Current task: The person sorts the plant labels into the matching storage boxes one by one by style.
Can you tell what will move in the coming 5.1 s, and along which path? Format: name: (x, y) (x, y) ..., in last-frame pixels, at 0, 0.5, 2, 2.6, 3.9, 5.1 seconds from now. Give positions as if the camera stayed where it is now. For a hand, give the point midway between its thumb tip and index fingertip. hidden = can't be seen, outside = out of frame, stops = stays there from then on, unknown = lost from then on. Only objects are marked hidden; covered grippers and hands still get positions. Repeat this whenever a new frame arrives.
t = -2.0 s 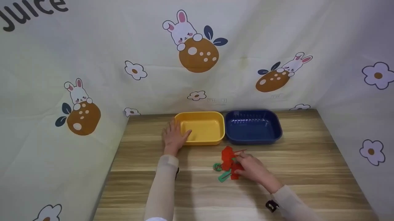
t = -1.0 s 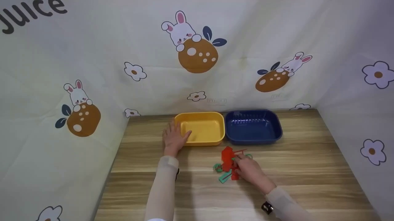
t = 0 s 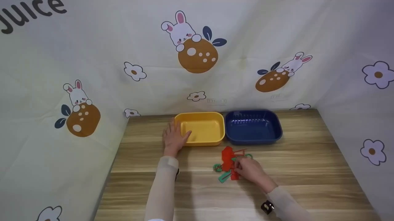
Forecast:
red T-shaped plant label: (227, 166) (229, 165) (234, 165) (227, 147) (214, 130) (207, 133)
right hand: (233, 171) (234, 173) (239, 172) (231, 156) (219, 137) (211, 136)

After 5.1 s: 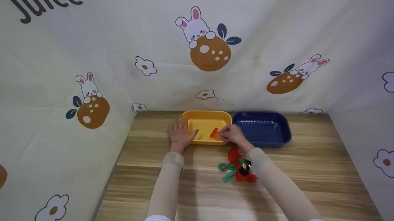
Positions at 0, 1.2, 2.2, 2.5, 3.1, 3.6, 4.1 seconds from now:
right hand: (218, 136) (218, 134) (220, 136) (222, 138) (227, 143) (232, 149) (236, 154)

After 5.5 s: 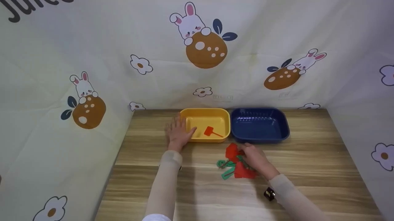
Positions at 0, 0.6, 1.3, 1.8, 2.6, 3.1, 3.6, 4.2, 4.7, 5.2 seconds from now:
red T-shaped plant label: (232, 149) (232, 149) (232, 150) (232, 151) (231, 151) (228, 149) (228, 149) (226, 148) (224, 144) (223, 139)
right hand: (238, 155) (238, 155) (239, 157) (239, 156) (239, 155) (240, 155) (239, 154) (235, 147) (234, 143) (232, 139)

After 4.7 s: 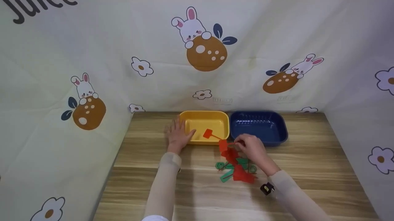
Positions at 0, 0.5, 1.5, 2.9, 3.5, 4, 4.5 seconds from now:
red T-shaped plant label: (223, 146) (222, 141) (219, 135) (210, 136) (208, 136) stops
right hand: (233, 145) (231, 142) (227, 134) (214, 137) (214, 137) (214, 138) (215, 141)

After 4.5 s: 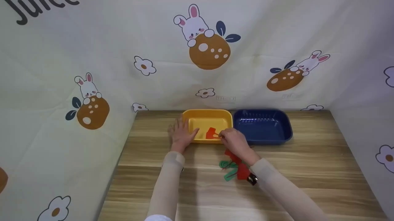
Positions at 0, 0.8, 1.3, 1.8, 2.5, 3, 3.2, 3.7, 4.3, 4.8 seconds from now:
right hand: (218, 139) (225, 147) (230, 152) (234, 154) (236, 155) stops

